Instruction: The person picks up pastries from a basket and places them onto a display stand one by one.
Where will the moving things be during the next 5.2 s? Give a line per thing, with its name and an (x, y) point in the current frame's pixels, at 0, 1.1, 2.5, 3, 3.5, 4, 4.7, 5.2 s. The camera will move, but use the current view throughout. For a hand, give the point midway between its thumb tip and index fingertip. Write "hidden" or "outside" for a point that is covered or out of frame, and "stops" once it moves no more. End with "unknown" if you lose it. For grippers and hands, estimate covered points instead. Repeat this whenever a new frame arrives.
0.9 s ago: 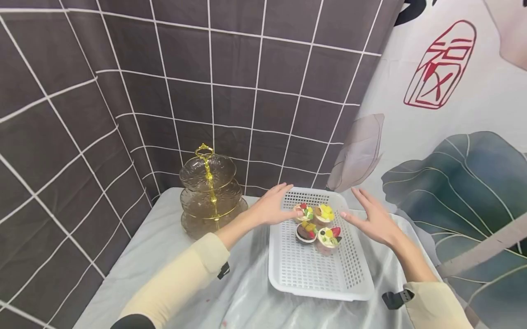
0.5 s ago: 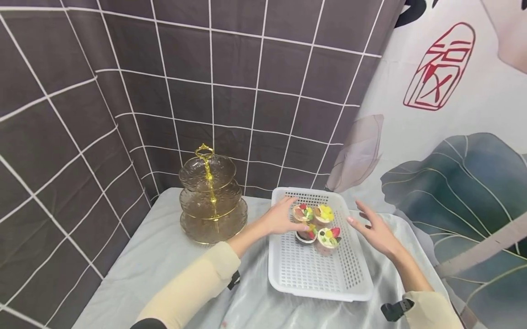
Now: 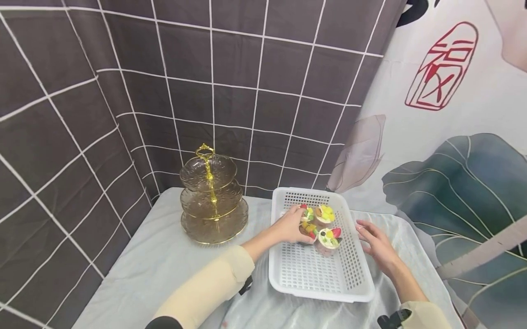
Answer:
chocolate cupcake with fruit topping: (308, 233) (309, 233) (307, 224) (303, 217) (295, 211) (271, 205) (222, 180) (197, 172)
left hand: (313, 225) (310, 229) (310, 227) (308, 219) (300, 211) (275, 205) (225, 179) (198, 170)
right hand: (363, 224) (357, 233) stops

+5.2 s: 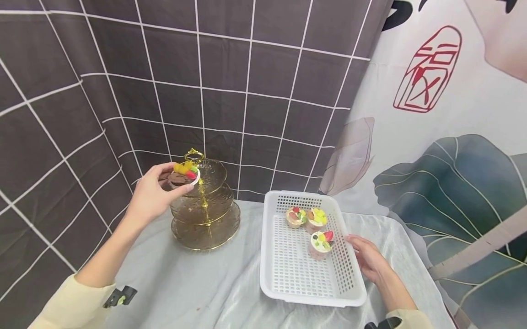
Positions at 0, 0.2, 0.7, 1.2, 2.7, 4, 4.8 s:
left hand: (186, 175) (180, 172) (178, 172) (180, 172) (242, 166) (293, 208) (303, 211)

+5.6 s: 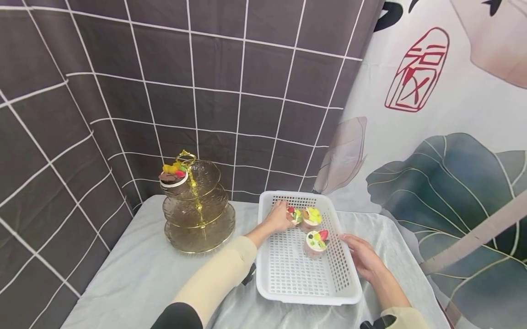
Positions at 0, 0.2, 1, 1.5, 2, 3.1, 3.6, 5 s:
cream cupcake with red and green topping: (293, 217) (293, 217) (293, 217) (292, 211) (286, 208) (251, 192) (223, 179) (204, 176)
left hand: (295, 215) (295, 216) (295, 217) (296, 211) (288, 209) (252, 191) (225, 177) (203, 173)

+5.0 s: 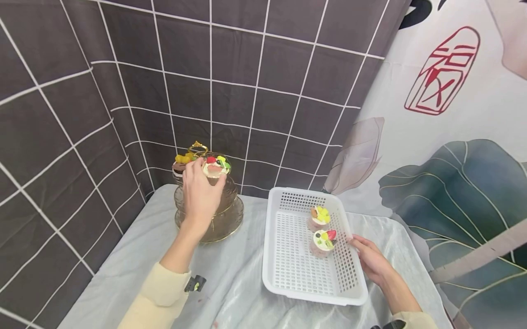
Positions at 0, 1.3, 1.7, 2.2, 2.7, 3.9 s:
left hand: (215, 166) (214, 168) (211, 171) (251, 189) (294, 218) (323, 235)

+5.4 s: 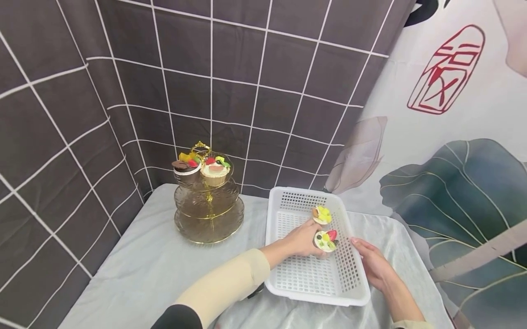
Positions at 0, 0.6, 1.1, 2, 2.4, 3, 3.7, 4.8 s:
white-topped cupcake with strawberry and blueberry: (324, 242) (324, 242) (326, 239) (316, 212) (306, 203) (287, 199) (259, 200) (226, 207)
left hand: (329, 244) (329, 245) (329, 242) (319, 216) (309, 205) (291, 201) (262, 201) (228, 209)

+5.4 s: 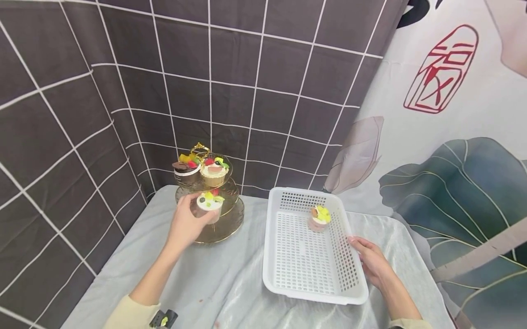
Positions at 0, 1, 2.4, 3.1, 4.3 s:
white-topped cupcake with strawberry and blueberry: (209, 205) (193, 195) stops
left hand: (210, 203) (193, 194) (193, 190) (193, 204) (279, 221)

